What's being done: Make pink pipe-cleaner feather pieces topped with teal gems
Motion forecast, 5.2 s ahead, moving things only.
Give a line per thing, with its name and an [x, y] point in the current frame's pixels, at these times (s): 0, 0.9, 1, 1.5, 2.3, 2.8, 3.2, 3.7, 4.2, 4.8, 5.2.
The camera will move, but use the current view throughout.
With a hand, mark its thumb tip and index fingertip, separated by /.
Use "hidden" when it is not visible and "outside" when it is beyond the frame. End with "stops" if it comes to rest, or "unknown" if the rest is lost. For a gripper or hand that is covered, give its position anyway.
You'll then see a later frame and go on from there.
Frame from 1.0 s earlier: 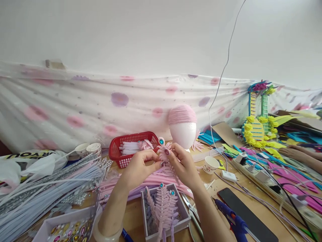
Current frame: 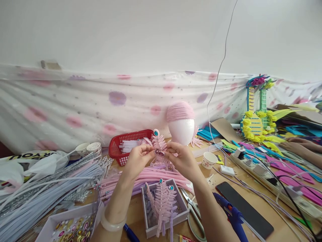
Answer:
pink pipe-cleaner feather with teal gem: [160, 149] [162, 151] [162, 151] [163, 152] [165, 150] [163, 149] [166, 149] [167, 149] [166, 150] [166, 149] [163, 150]
left hand: [161, 152]/[157, 152] [162, 155]/[156, 154] [162, 153]/[157, 152] [161, 158]/[159, 157] [160, 157]/[159, 157] [161, 153]/[157, 152] [157, 146]/[158, 148] [160, 149]/[160, 150] [159, 154]/[158, 152] [157, 151]/[157, 151] [160, 157]/[157, 158]
right hand: [162, 152]/[161, 154] [161, 156]/[165, 159] [160, 155]/[165, 158] [162, 156]/[166, 157] [162, 154]/[166, 156] [161, 153]/[164, 154] [164, 153]/[166, 154] [164, 154]/[166, 152] [163, 156]/[168, 156] [163, 154]/[168, 155] [162, 153]/[164, 153]

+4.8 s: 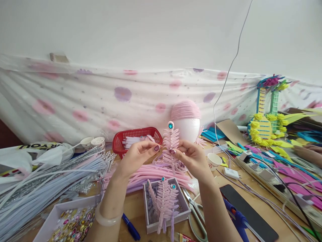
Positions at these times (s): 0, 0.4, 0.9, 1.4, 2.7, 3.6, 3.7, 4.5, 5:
left hand: [163, 149]/[162, 149] [164, 155]/[161, 155] [163, 153]/[160, 154] [160, 149]/[160, 153] [163, 157]/[161, 157] [166, 152]/[164, 155] [167, 152]/[165, 155] [164, 154]/[162, 150] [166, 154]/[164, 151]
right hand: [169, 152]/[172, 153] [167, 151]/[169, 151] [165, 158]/[169, 162] [166, 158]/[169, 162] [167, 157]/[172, 163] [168, 154]/[173, 158] [168, 155]/[172, 159] [172, 157]/[173, 158] [175, 155]/[176, 157]

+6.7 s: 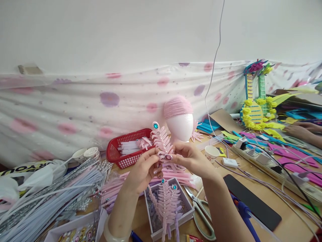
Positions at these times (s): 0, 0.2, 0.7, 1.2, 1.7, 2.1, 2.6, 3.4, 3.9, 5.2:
pink pipe-cleaner feather with teal gem: [164, 148] [165, 147] [168, 149] [170, 152] [172, 146] [167, 149] [168, 147] [166, 149] [166, 146] [169, 145]
left hand: [163, 157]/[160, 158] [164, 158]/[161, 161] [163, 162]/[165, 169] [166, 167]/[165, 171] [164, 164]/[167, 164] [163, 165]/[164, 166] [163, 167]/[166, 169] [165, 167]/[166, 170] [166, 164]/[162, 164] [164, 162]/[164, 166]
right hand: [165, 158]/[171, 161] [167, 158]/[170, 160] [170, 160]/[175, 163] [172, 163]/[178, 167] [174, 157]/[177, 161] [171, 159]/[172, 162] [170, 160]/[172, 160] [169, 162]/[173, 161] [170, 161]/[172, 159] [168, 155]/[170, 154]

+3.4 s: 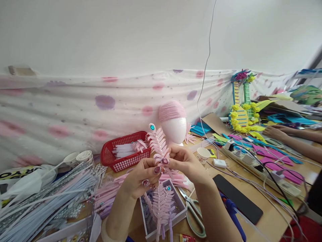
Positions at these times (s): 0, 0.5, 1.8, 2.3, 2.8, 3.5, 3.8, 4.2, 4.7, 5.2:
pink pipe-cleaner feather with teal gem: [160, 151] [160, 149] [163, 147] [163, 147] [154, 152] [155, 153] [155, 152] [155, 151] [154, 150] [148, 157]
left hand: [159, 168]/[160, 172] [160, 166]/[157, 166] [158, 164]/[158, 168] [155, 163]/[156, 167] [150, 150]/[153, 150] [153, 153]/[151, 158] [152, 153]/[149, 160] [150, 150]/[150, 159] [149, 152]/[150, 160] [145, 148]/[147, 147]
right hand: [163, 164]/[167, 163] [163, 163]/[165, 161] [162, 157]/[164, 156] [163, 155]/[164, 156] [153, 164]/[159, 165] [155, 160]/[156, 162] [155, 158]/[162, 161] [156, 155]/[161, 160] [155, 153]/[159, 160] [145, 163]/[150, 167]

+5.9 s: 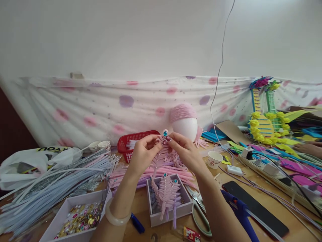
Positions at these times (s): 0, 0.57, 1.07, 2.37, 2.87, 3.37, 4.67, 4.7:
pink pipe-cleaner feather with teal gem: [161, 152] [153, 153] [153, 155] [161, 156] [160, 150] [156, 152] [159, 151] [159, 151]
left hand: [165, 142]/[165, 138] [156, 152]/[158, 152] [159, 149]/[158, 144] [166, 147]/[166, 145] [164, 140]/[159, 140] [163, 143]/[160, 141] [165, 141]/[161, 139] [165, 141]/[162, 140]
right hand: [168, 137]/[167, 147] [162, 154]/[162, 156] [162, 144]/[163, 147] [166, 151]/[169, 154] [165, 138]/[165, 142] [164, 147]/[165, 148] stops

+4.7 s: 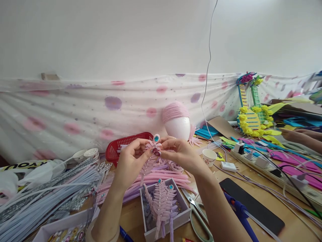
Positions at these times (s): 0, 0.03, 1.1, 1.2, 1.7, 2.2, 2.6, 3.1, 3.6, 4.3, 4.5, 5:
pink pipe-cleaner feather with teal gem: [149, 159] [149, 160] [150, 166] [149, 169] [149, 165] [149, 162] [149, 161] [150, 166] [152, 158] [150, 157] [151, 160] [151, 155]
left hand: [155, 147]/[152, 145] [155, 148]/[152, 145] [157, 160]/[153, 154] [157, 162]/[153, 156] [155, 159]/[150, 150] [155, 155]/[149, 147] [155, 152]/[149, 146] [155, 154]/[152, 151] [156, 147]/[149, 143] [152, 145]/[147, 142] [154, 148]/[149, 144] [153, 145]/[151, 141]
right hand: [155, 154]/[157, 156] [156, 155]/[157, 157] [156, 165]/[159, 162] [155, 169]/[160, 164] [153, 156]/[157, 156] [153, 152]/[156, 153] [155, 154]/[158, 154] [154, 162]/[158, 160] [156, 154]/[157, 148] [161, 154]/[158, 151] [159, 154]/[159, 154] [156, 149]/[161, 151]

